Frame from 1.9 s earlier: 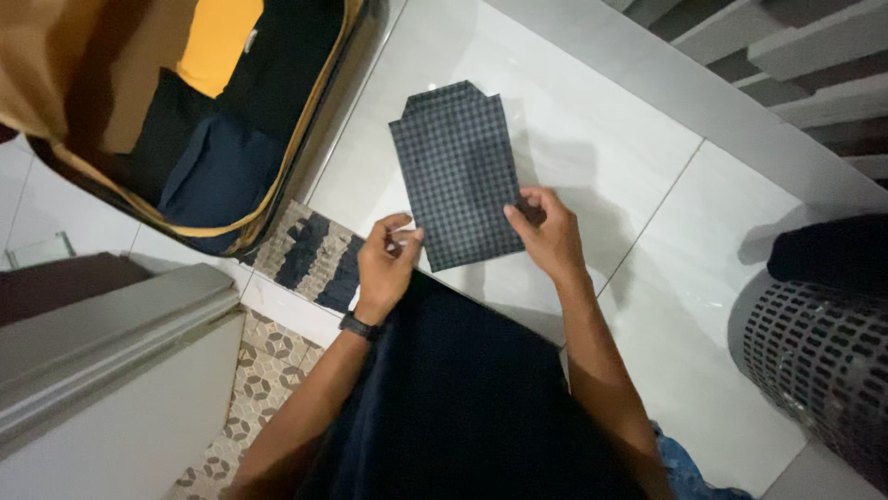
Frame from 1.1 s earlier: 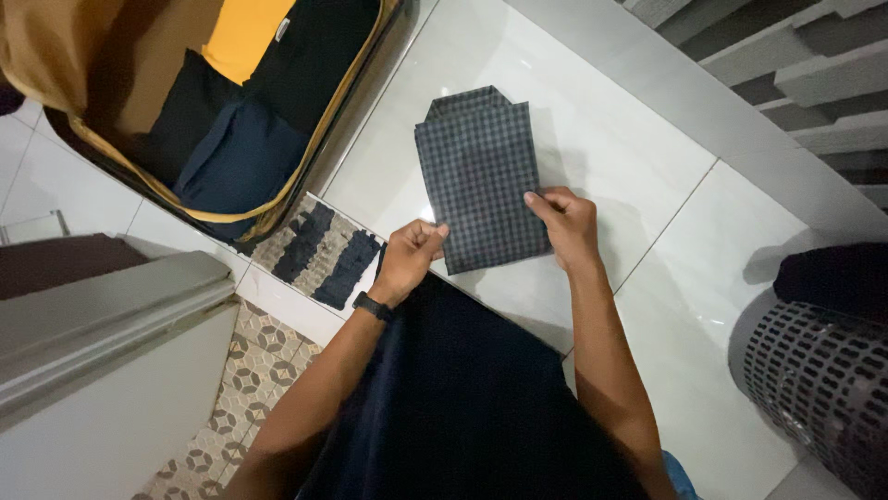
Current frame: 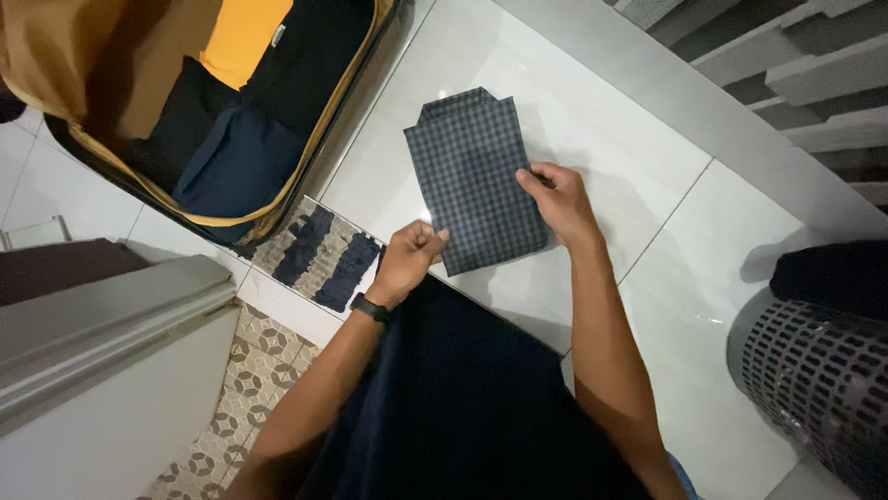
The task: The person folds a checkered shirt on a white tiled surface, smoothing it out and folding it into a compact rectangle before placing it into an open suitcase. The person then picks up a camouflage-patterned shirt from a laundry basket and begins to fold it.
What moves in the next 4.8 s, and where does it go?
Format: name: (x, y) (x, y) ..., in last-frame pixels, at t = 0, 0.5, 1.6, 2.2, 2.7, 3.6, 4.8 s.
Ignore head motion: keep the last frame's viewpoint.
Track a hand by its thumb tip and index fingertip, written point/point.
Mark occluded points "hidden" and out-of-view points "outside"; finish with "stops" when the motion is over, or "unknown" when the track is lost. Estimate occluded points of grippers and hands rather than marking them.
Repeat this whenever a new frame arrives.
gray checkered shirt: (475, 182) (472, 176) (470, 169) (469, 160) (475, 157) (472, 161) (456, 154)
left hand: (447, 234)/(436, 248) (445, 227)/(430, 237) (460, 175)/(468, 132) (462, 157)/(462, 116) (467, 159)/(465, 117) (498, 222)/(532, 200) (436, 186)/(412, 134)
right hand: (520, 177)/(520, 176) (518, 206)/(535, 178) (490, 169)/(496, 134) (513, 165)/(540, 134) (462, 229)/(471, 210) (534, 224)/(537, 225) (506, 154)/(537, 119)

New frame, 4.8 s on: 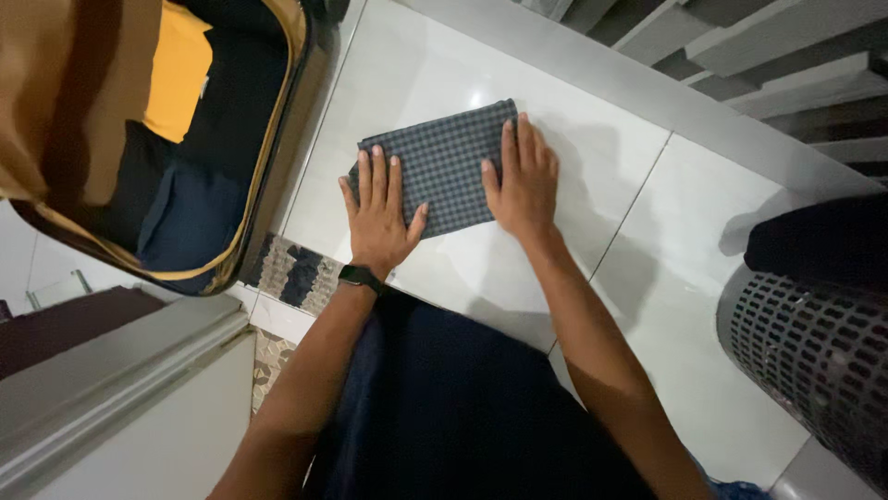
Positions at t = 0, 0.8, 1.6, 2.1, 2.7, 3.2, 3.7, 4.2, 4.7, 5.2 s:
gray checkered shirt: (437, 169) (418, 181) (426, 218) (428, 202) (433, 200) (435, 201) (442, 205) (434, 201) (440, 203) (428, 202)
left hand: (423, 204)/(391, 158) (445, 281)/(443, 215) (400, 264)/(409, 242) (393, 214)/(376, 233) (395, 223)/(384, 223) (388, 207)/(375, 199) (436, 208)/(420, 172) (444, 211)/(423, 167) (437, 203)/(415, 164) (425, 203)/(398, 159)
right hand: (485, 161)/(509, 122) (495, 189)/(479, 187) (470, 257)/(451, 246) (458, 193)/(477, 217) (470, 176)/(486, 203) (471, 170)/(483, 195) (472, 172)/(478, 181) (421, 229)/(423, 182) (469, 186)/(491, 144) (433, 204)/(437, 166)

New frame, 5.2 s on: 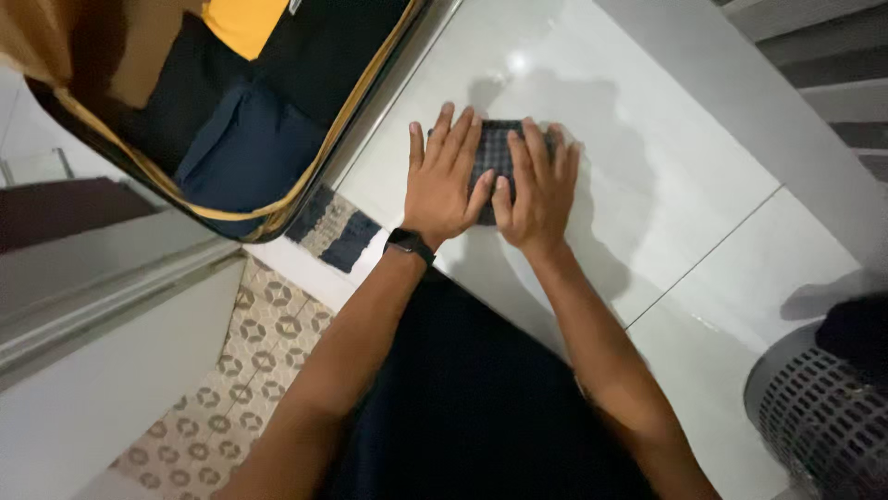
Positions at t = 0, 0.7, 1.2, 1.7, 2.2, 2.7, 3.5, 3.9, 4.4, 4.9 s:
gray checkered shirt: (494, 169) (486, 172) (465, 179) (342, 89) outside outside outside outside outside outside
left hand: (491, 170)/(472, 113) (482, 153)/(439, 147) (480, 157)/(461, 139) (312, 49)/(325, 37) outside outside outside outside outside outside
right hand: (501, 174)/(514, 133) (505, 174)/(518, 133) (515, 161)/(510, 128) (416, 45)/(425, 34) outside outside outside outside outside outside

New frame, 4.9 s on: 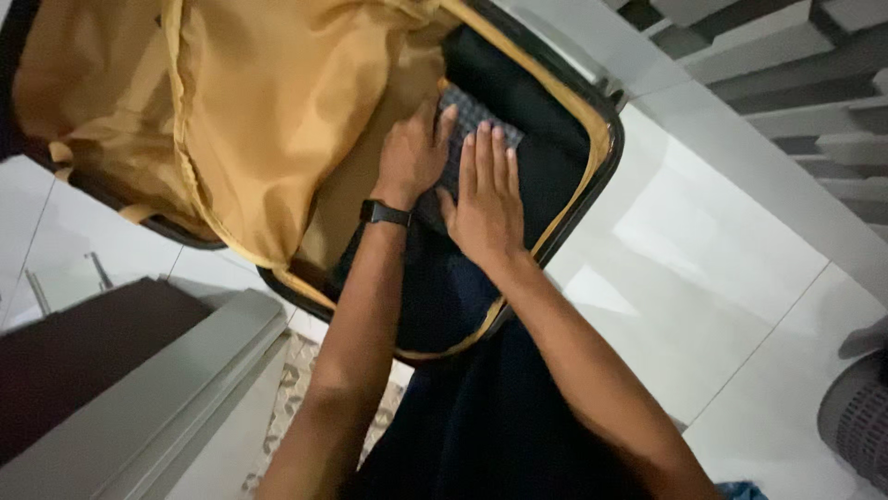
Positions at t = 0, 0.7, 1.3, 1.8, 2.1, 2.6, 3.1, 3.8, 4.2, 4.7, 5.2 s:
gray checkered shirt: (461, 150) (460, 158) (446, 163) (441, 159) (442, 161) (437, 162) (445, 164) (375, 245) (375, 245) (375, 245) hidden
left hand: (459, 108)/(441, 82) (449, 117)/(432, 84) (436, 115)/(409, 91) (462, 170)/(402, 107) (468, 174)/(405, 106) (466, 171)/(405, 106) (463, 167)/(404, 100) (765, 251)/(836, 155) outside outside outside
right hand: (443, 193)/(474, 136) (455, 194)/(493, 142) (457, 205)/(491, 150) (499, 217)/(528, 172) (484, 227)/(511, 167) (453, 253)/(511, 161) (472, 234)/(519, 158) outside outside outside outside

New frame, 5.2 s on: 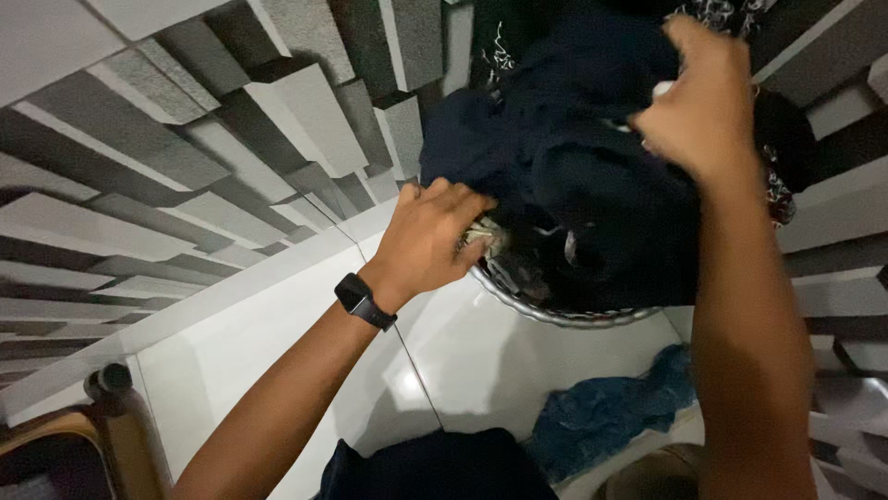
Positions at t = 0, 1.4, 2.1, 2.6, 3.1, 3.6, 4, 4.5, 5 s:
gray camouflage polo shirt: (508, 258) (474, 148) outside outside outside (190, 8) outside outside outside
left hand: (482, 244)/(487, 218) outside/(401, 28) unknown
right hand: (639, 104)/(666, 32) (601, 95)/(601, 57) (524, 28)/outside outside outside unknown

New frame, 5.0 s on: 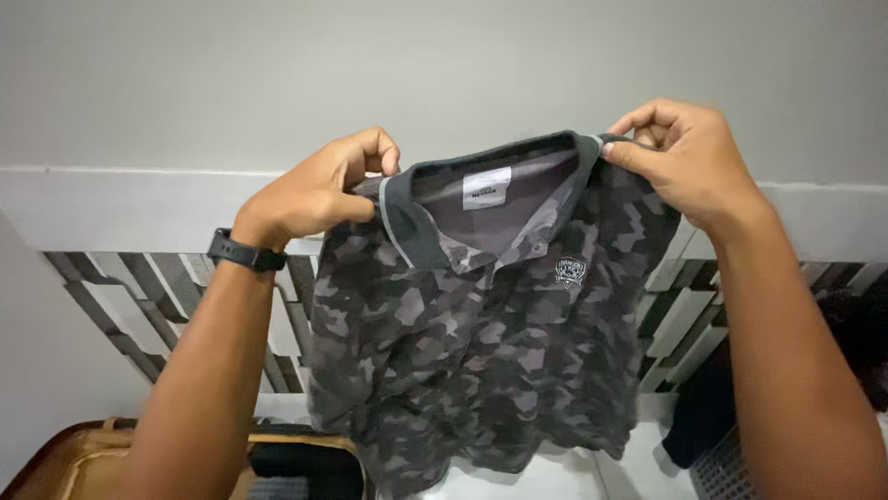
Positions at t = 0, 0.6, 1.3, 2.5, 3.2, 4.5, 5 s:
gray camouflage polo shirt: (486, 312) (500, 302) (503, 298) (518, 315) (475, 311) (596, 493) (495, 474)
left hand: (374, 210)/(389, 176) (395, 201)/(395, 172) (356, 158)/(354, 152) (382, 146)/(381, 151) (388, 154)/(372, 149) (568, 486)/outside outside
right hand: (608, 149)/(609, 141) (605, 159)/(602, 142) (601, 111)/(608, 107) (607, 135)/(610, 136) (622, 157)/(624, 148) (633, 266)/(628, 255) (374, 407)/(366, 396)

